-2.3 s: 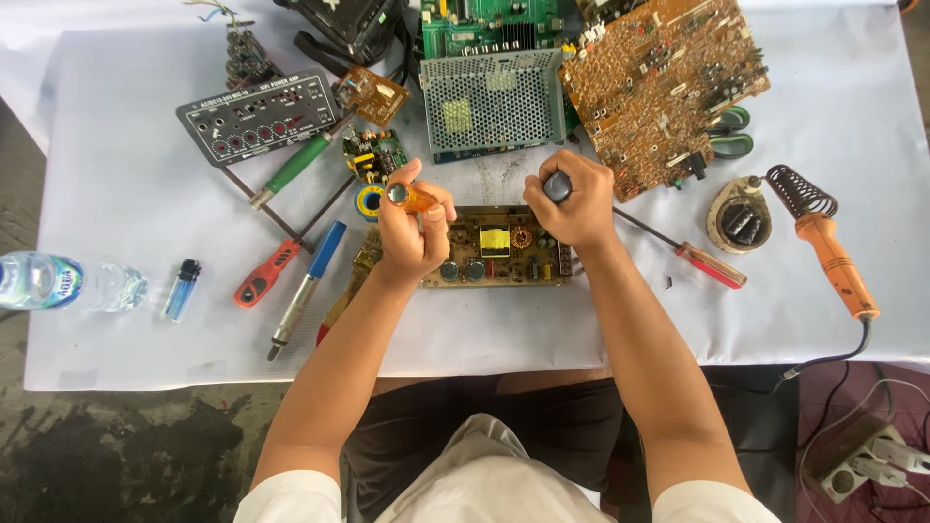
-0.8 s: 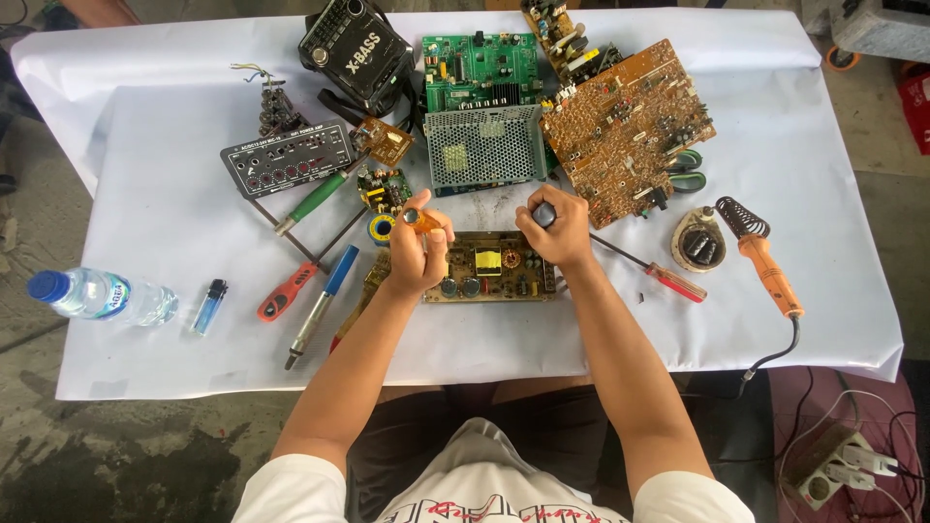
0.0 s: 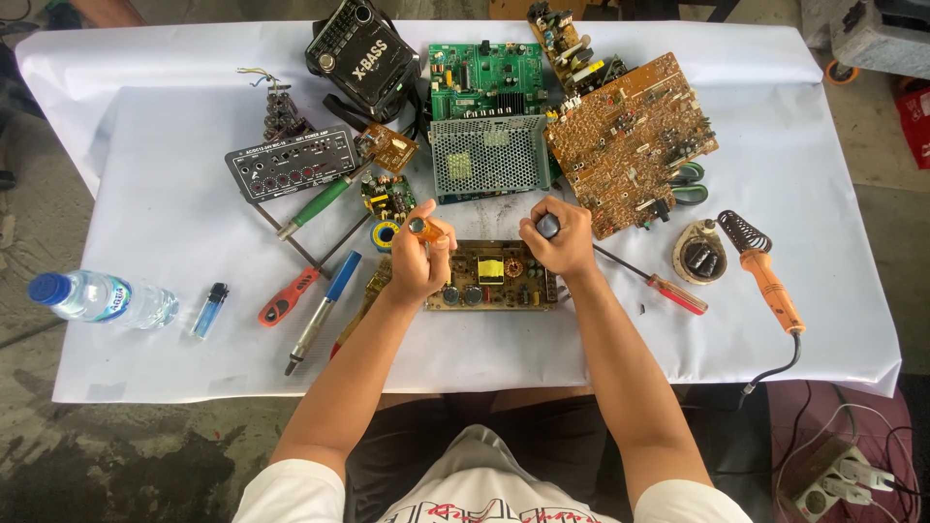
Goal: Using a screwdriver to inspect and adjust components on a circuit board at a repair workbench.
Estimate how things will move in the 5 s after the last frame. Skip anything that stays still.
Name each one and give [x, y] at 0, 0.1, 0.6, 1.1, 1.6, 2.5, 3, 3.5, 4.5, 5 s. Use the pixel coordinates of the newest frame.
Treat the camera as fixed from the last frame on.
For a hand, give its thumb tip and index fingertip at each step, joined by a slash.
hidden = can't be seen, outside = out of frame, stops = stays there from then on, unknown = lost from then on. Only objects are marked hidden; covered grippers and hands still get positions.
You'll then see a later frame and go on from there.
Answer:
orange-handled screwdriver: [430, 232] [430, 233] [431, 230] [434, 231] [435, 230] [433, 230] [432, 230] [412, 231] stops
black-handled screwdriver: [548, 227] [548, 227] [551, 232] [540, 230] [532, 229] [543, 233] [533, 238] [541, 233] [537, 231] [533, 242]
left hand: [441, 238]/[436, 202] [442, 237]/[437, 203] [441, 235]/[437, 200] [445, 234]/[441, 200] [445, 233]/[441, 200] [443, 234]/[439, 200] [442, 234]/[439, 200] [422, 235]/[415, 199] [426, 227]/[415, 192] [414, 239]/[413, 198]
right hand: [525, 218]/[538, 230] [524, 218]/[537, 231] [526, 218]/[538, 232] [512, 214]/[525, 227] [498, 222]/[518, 229] [511, 220]/[527, 231] [500, 225]/[518, 237] [508, 222]/[525, 233] [506, 215]/[525, 233] [503, 231]/[522, 244]

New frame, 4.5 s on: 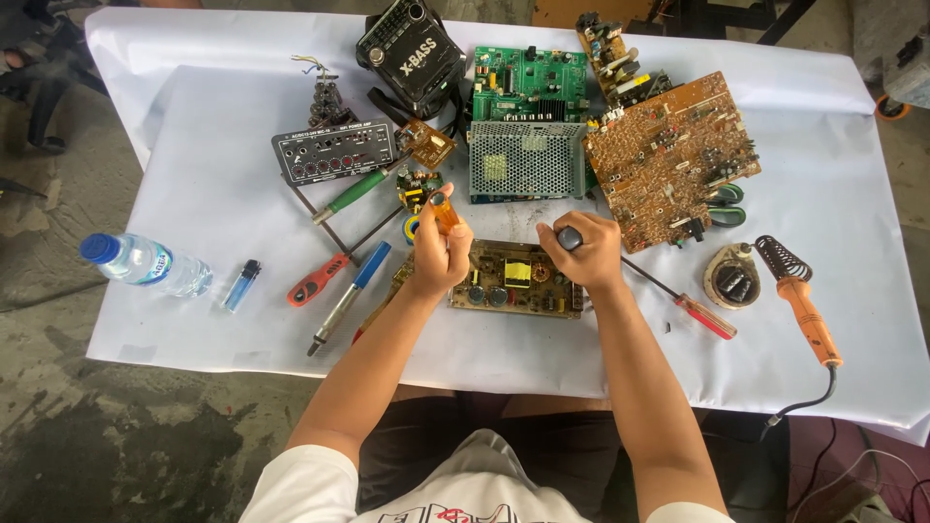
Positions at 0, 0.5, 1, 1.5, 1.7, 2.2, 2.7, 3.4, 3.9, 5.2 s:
orange-handled screwdriver: [446, 218] [441, 221] [456, 227] [433, 227] [448, 229] [459, 229] [455, 228] [459, 230] [460, 230] [558, 491]
black-handled screwdriver: [568, 238] [564, 249] [558, 254] [542, 262] [531, 265] [515, 263] stops
left hand: [459, 224]/[452, 189] [447, 234]/[450, 194] [468, 239]/[467, 200] [447, 236]/[444, 199] [462, 234]/[458, 196] [470, 234]/[474, 199] [463, 234]/[467, 200] [468, 234]/[471, 199] [470, 236]/[471, 201] [523, 465]/[570, 494]
right hand: [538, 220]/[556, 239] [534, 235]/[552, 250] [527, 243]/[542, 253] [510, 257]/[525, 258] [497, 268]/[513, 251] [483, 276]/[498, 252] [484, 274]/[503, 256] [487, 267]/[503, 254] [487, 267]/[501, 257] [495, 267]/[508, 256]

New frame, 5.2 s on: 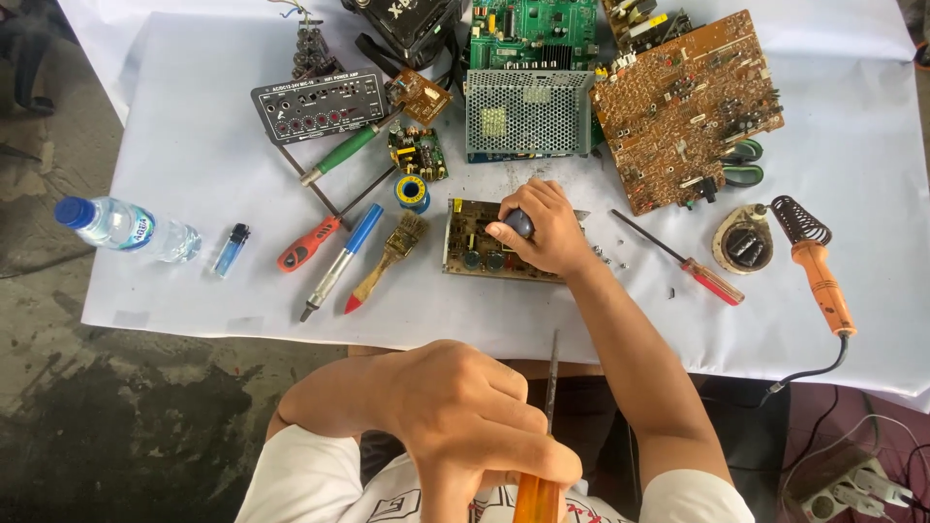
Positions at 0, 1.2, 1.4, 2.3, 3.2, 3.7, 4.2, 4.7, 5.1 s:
orange-handled screwdriver: [542, 465] [543, 465] [535, 459] [533, 458] [525, 460] [452, 252] [444, 157] [436, 168] [430, 168]
left hand: [507, 437]/[555, 468] [570, 479]/[551, 472] [572, 472]/[541, 463] [562, 460]/[537, 464] [572, 464]/[529, 458] [469, 264]/[453, 220] [459, 167]/[441, 124] [453, 179]/[434, 140] [448, 176]/[426, 138]

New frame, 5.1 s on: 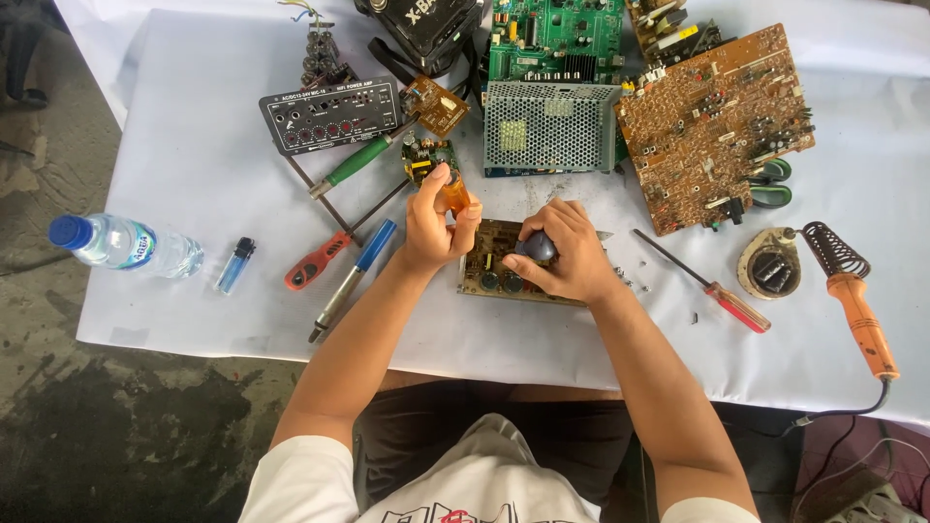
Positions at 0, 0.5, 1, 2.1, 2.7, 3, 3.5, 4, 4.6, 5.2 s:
orange-handled screwdriver: [453, 195] [452, 197] [459, 199] [457, 201] [459, 203] [462, 203] [462, 204] [462, 204] [468, 210] [471, 213]
black-handled screwdriver: [536, 248] [535, 249] [517, 249] [517, 251] [517, 251] [516, 251] [517, 249] [517, 249] [532, 250] [537, 251]
left hand: [472, 204]/[450, 164] [472, 201]/[449, 164] [479, 204]/[456, 169] [479, 204]/[455, 170] [481, 207]/[456, 172] [483, 208]/[459, 171] [483, 208]/[460, 175] [485, 209]/[463, 177] [486, 217]/[469, 179] [488, 218]/[473, 182]
right hand: [502, 258]/[524, 240] [509, 251]/[522, 241] [493, 264]/[503, 236] [494, 266]/[503, 238] [492, 265]/[503, 238] [494, 266]/[502, 239] [493, 262]/[502, 237] [494, 263]/[503, 239] [507, 252]/[517, 240] [513, 244]/[522, 243]

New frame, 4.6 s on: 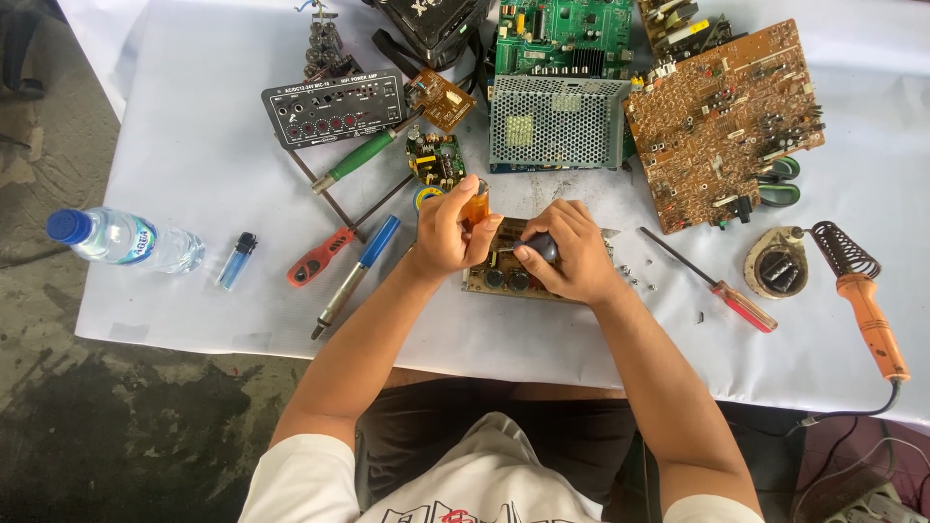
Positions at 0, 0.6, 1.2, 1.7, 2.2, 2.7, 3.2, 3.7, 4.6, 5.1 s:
right hand: [514, 250]/[524, 238] [520, 242]/[529, 241] [519, 243]/[528, 241] [520, 239]/[529, 240] [522, 238]/[528, 240] stops

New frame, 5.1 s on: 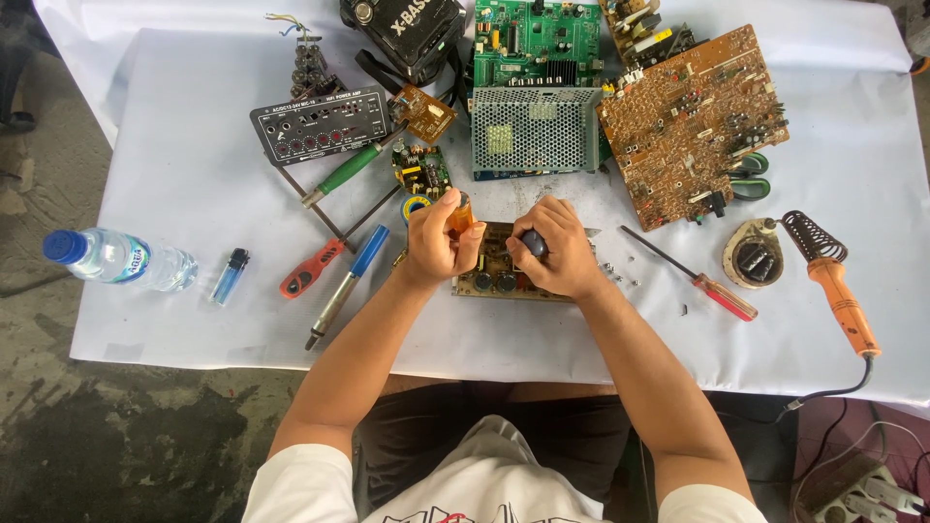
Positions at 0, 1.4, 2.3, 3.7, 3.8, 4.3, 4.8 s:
black-handled screwdriver: [532, 244] [533, 247] [534, 252] [538, 252] [543, 249] [583, 239] [571, 241]
left hand: [475, 224]/[458, 192] [479, 227]/[465, 197] [483, 233]/[474, 199] [478, 239]/[468, 203] [469, 245]/[446, 215] [499, 239]/[472, 202] [488, 239]/[460, 200]
right hand: [512, 239]/[517, 242] [512, 243]/[517, 247] [511, 251]/[518, 253] [513, 249]/[522, 253] [519, 247]/[526, 251] [559, 228]/[569, 243] [548, 235]/[554, 247]

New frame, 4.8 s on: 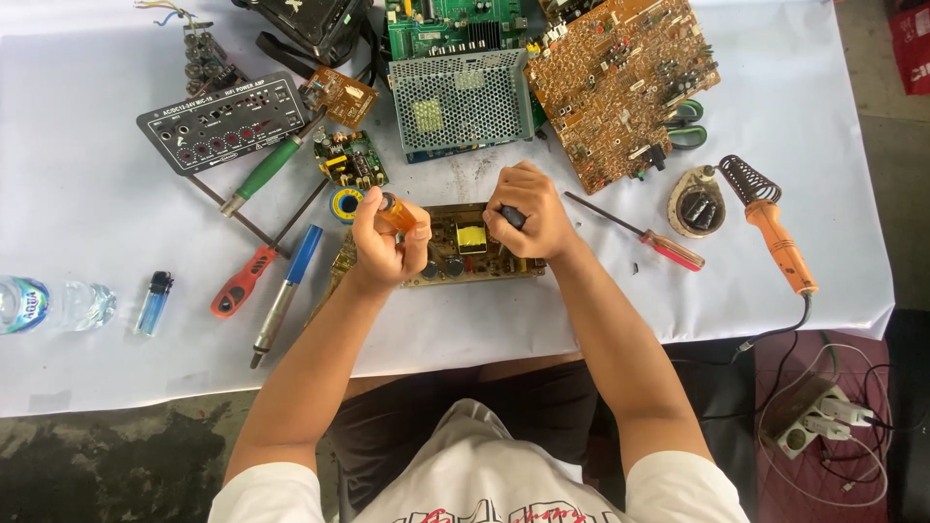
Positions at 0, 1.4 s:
black-handled screwdriver: [511, 216] [555, 187]
left hand: [422, 227]/[384, 190] [410, 222]/[365, 199]
right hand: [486, 215]/[496, 225] [539, 174]/[540, 192]

